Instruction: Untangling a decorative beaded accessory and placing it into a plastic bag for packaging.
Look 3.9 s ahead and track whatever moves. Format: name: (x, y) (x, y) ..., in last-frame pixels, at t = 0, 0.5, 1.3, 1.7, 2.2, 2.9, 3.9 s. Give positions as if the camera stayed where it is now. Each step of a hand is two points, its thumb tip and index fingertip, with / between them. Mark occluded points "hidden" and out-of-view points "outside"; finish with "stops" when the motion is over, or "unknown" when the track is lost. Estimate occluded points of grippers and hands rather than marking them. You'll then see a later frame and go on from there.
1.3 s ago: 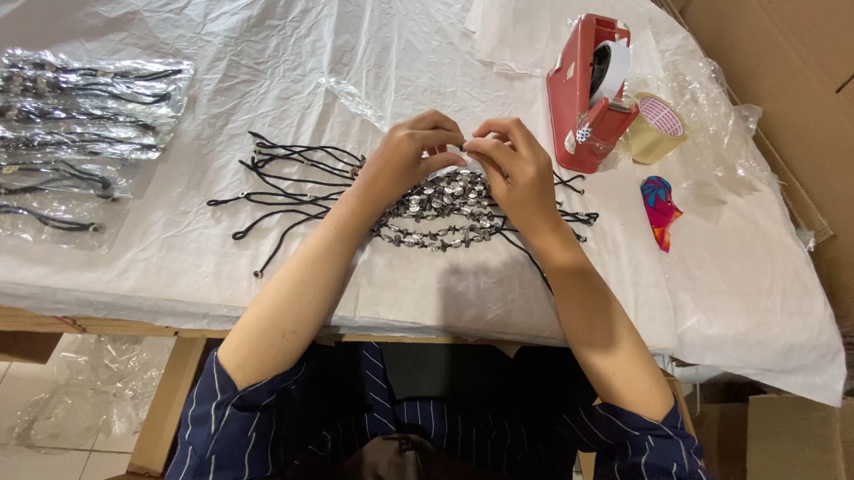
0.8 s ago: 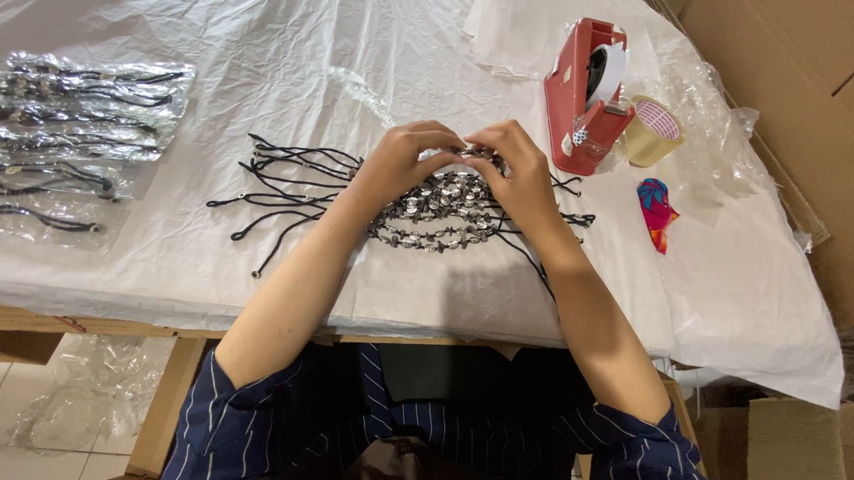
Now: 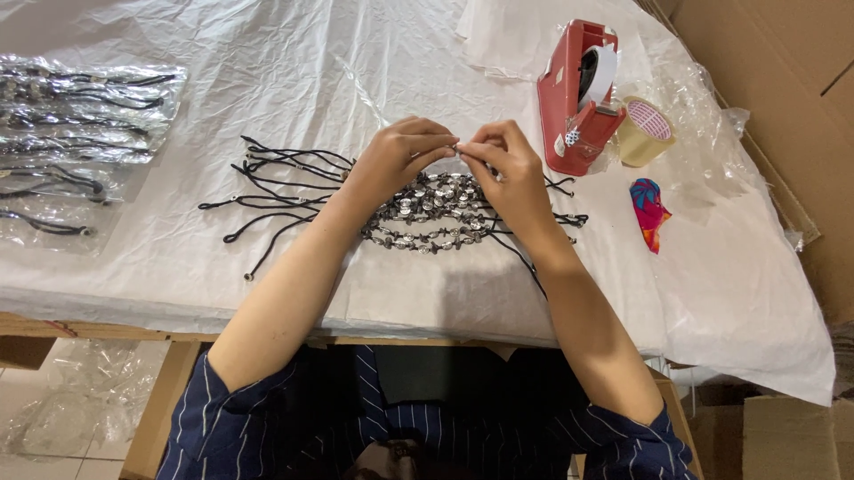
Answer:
silver beaded accessory with black cords: (478, 155) (474, 155) (474, 161) (469, 153) (469, 140) (465, 151) (465, 153)
narrow clear plastic bag: (376, 111) (390, 111) (393, 111) (392, 111) (382, 107) (391, 106) (397, 106)
left hand: (454, 153)/(456, 145) (456, 167)/(464, 137) (456, 170)/(467, 127) (458, 161)/(466, 127) (449, 146)/(454, 116) (449, 159)/(460, 113) (460, 160)/(461, 118)
right hand: (461, 152)/(459, 147) (466, 150)/(461, 144) (460, 158)/(462, 158) (458, 155)/(458, 152) (466, 150)/(473, 131) (457, 157)/(457, 146) (464, 150)/(460, 147)

